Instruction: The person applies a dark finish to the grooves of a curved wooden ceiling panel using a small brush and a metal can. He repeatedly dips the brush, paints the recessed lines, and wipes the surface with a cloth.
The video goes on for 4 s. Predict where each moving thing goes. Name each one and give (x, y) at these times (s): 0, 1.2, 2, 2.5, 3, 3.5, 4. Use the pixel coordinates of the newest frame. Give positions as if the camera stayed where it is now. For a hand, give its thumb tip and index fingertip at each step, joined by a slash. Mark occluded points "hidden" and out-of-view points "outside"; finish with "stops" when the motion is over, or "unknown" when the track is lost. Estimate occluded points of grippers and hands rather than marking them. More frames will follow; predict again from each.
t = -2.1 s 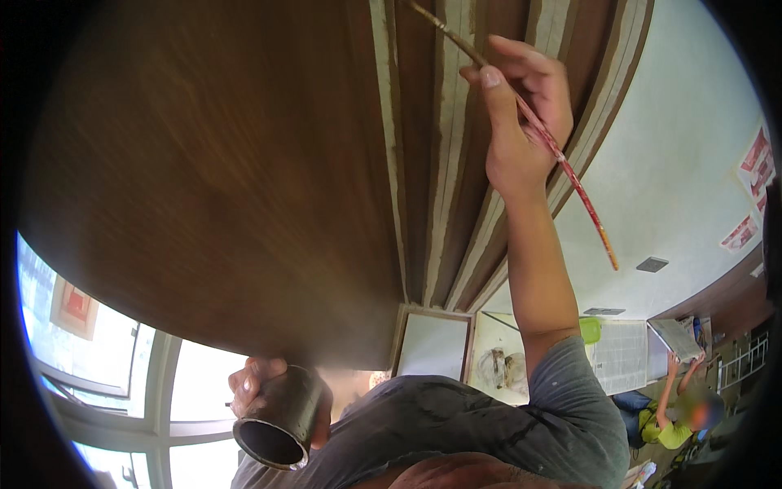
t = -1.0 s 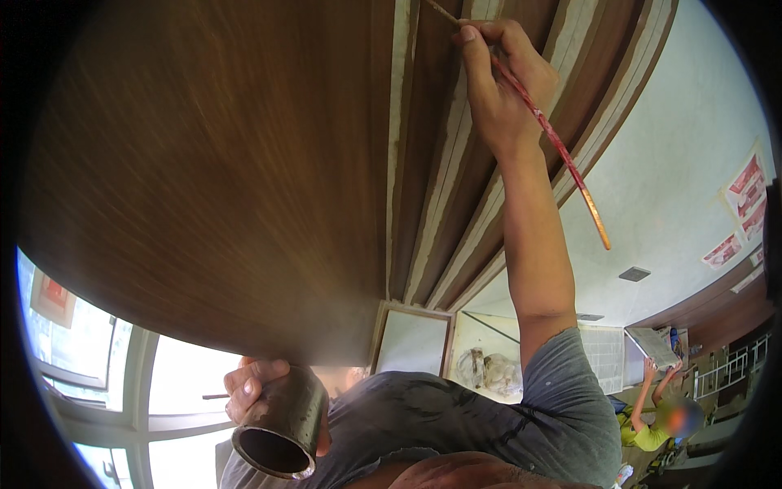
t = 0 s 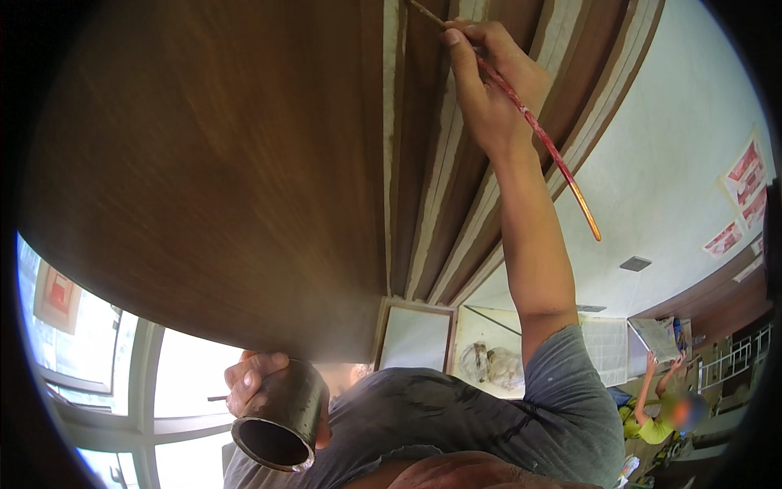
small metal can: (280, 416) (273, 415) (271, 413) (269, 412) (266, 436) (394, 303) (395, 321)
thin red-handled paintbrush: (525, 111) (524, 123) (512, 124) (507, 141) (516, 253) (575, 380) (531, 394)
left hand: (332, 454)/(245, 377) (327, 444)/(239, 377) (319, 447)/(232, 378) (314, 447)/(228, 372) (295, 469)/(221, 386) (404, 310)/(379, 265) (405, 325)/(385, 281)
right hand: (454, 38)/(459, 35) (452, 44)/(454, 39) (444, 49)/(447, 44) (446, 76)/(449, 68) (482, 211)/(491, 194) (543, 375)/(552, 365) (465, 362)/(478, 362)

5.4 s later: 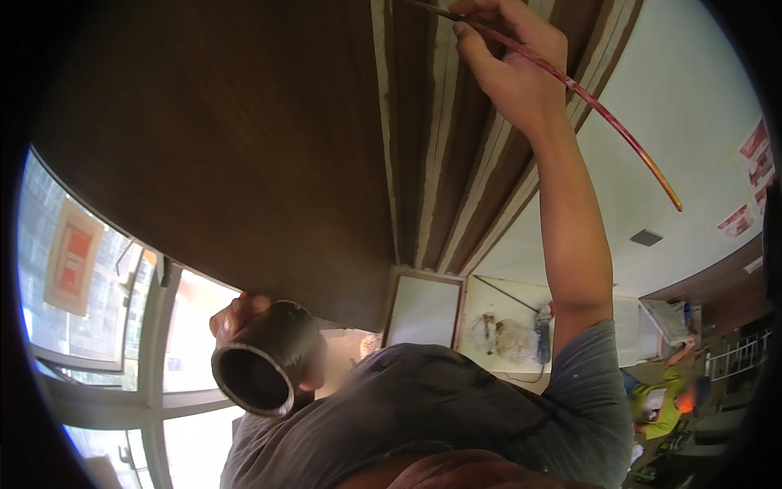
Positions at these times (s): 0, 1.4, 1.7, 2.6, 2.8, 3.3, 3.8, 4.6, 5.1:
small metal can: (265, 361) (282, 373) (286, 373) (282, 368) (282, 368) (281, 367) (281, 366) (295, 357) (297, 353)
thin red-handled paintbrush: (562, 77) (536, 37) (526, 50) (526, 49) (521, 57) (527, 60) (541, 2) (538, 20) outside
left hand: (314, 379)/(223, 312) (346, 385)/(249, 320) (351, 384)/(252, 320) (336, 366)/(254, 319) (336, 367)/(254, 318) (336, 362)/(255, 320) (337, 360)/(258, 317) (298, 351)/(246, 279) (340, 360)/(263, 297)
right hand: (465, 23)/(465, 14) outside (434, 4)/outside (433, 14)/(431, 6) (433, 4)/outside (430, 36)/(422, 24) outside outside outside

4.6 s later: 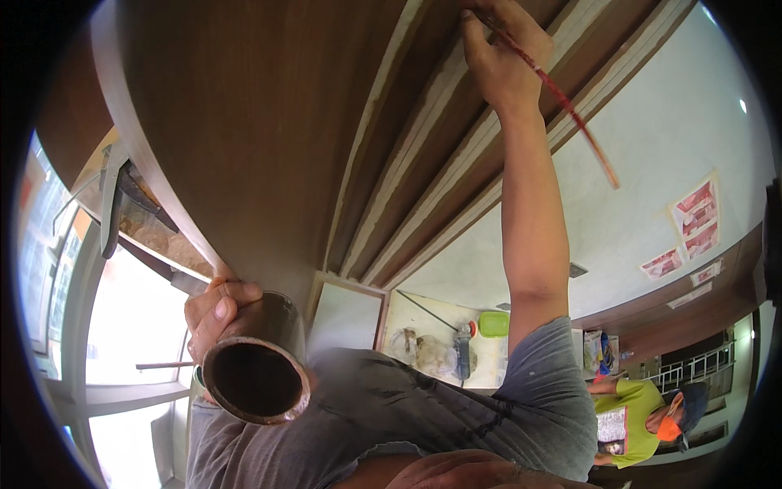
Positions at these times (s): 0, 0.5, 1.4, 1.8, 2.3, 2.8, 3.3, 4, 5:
small metal can: (259, 359) (258, 354) (285, 352) (330, 393) (309, 393) (331, 401) (358, 392) (500, 377) (490, 390)
thin red-handled paintbrush: (542, 76) (563, 61) (564, 202) (361, 338) (290, 340) (295, 333) (393, 368) (490, 406) (475, 420)
left hand: (264, 353)/(206, 265) (301, 363)/(225, 288) (322, 363)/(259, 288) (347, 439)/(339, 345) (322, 451)/(304, 355) (335, 424)/(312, 354) (372, 427)/(355, 327) (494, 400)/(525, 346) (490, 402)/(527, 377)
right hand: (476, 9)/(477, 2) outside (582, 239)/(597, 161) (369, 366)/(364, 339) (334, 384)/(315, 343) (341, 345)/(312, 327) (396, 395)/(398, 369) (431, 428)/(425, 432) outside

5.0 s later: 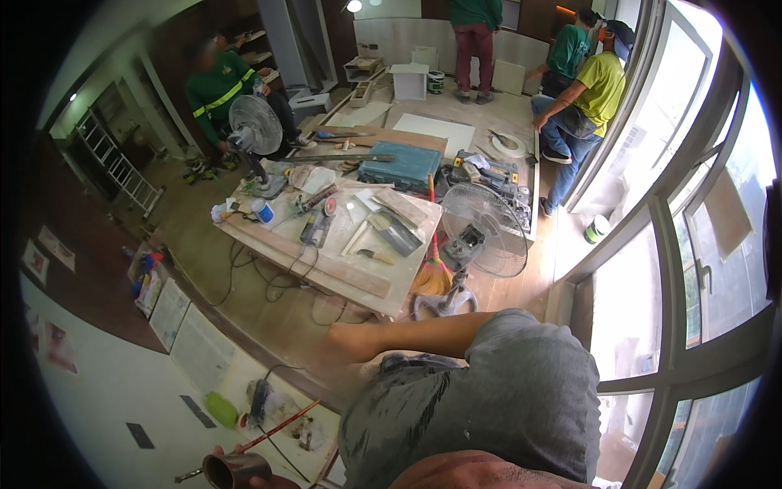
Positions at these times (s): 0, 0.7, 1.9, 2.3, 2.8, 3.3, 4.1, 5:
small metal can: (237, 472) (232, 462) (232, 455) (226, 441) (231, 453) (236, 455) outside outside
thin red-handled paintbrush: (254, 443) (249, 435) (249, 428) (243, 414) (245, 427) (251, 427) outside outside
left hand: (238, 475)/(200, 452) (237, 464)/(200, 446) (238, 457)/(202, 437) (231, 446)/(196, 426) (235, 454)/(198, 434) (245, 456)/(207, 435) outside outside
right hand: (322, 368)/(333, 366) (332, 348)/(311, 354) (334, 347)/(337, 353) (333, 336)/(340, 339) (326, 356)/(338, 335) (328, 353)/(345, 333) (321, 381)/(319, 374) (309, 428)/(309, 422)

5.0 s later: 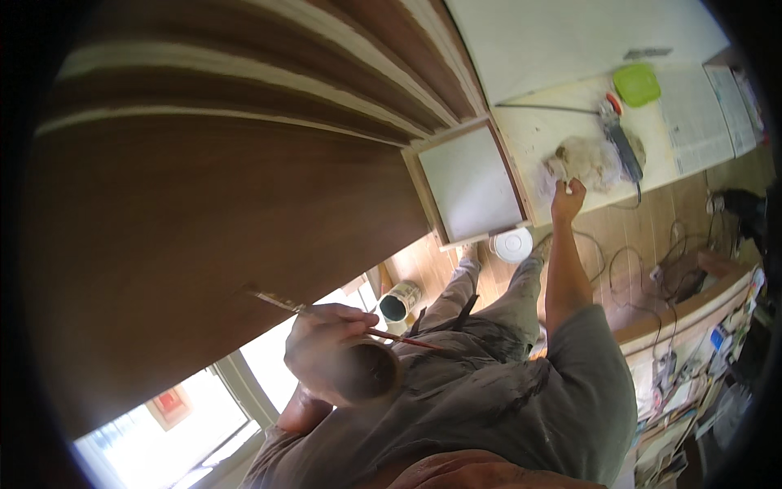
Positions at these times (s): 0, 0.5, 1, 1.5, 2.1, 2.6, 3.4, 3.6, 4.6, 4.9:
small metal can: (362, 369) (245, 445) (178, 468) (163, 426) (170, 432) (171, 439) (165, 427) (162, 440) (216, 393) (285, 391)
thin red-handled paintbrush: (354, 326) (210, 393) (137, 438) (134, 403) (126, 401) (124, 400) (118, 396) (107, 405) (88, 325) (143, 237)
small stained white cloth: (552, 175) (430, 174) (222, 145) (93, 109) hidden (88, 51) (85, 103) (35, 241) (259, 471) (299, 466)
left hand: (378, 375)/(354, 316) (248, 415)/(232, 405) outside/(138, 439) (180, 456)/(129, 403) (198, 459)/(133, 390) (157, 412)/(137, 409) (204, 455)/(127, 387) (202, 486)/(132, 389) (247, 438)/(215, 365) (311, 432)/(286, 357)
right hand: (562, 181)/(566, 186) (446, 109)/(447, 91) (181, 105)/(185, 96) unknown

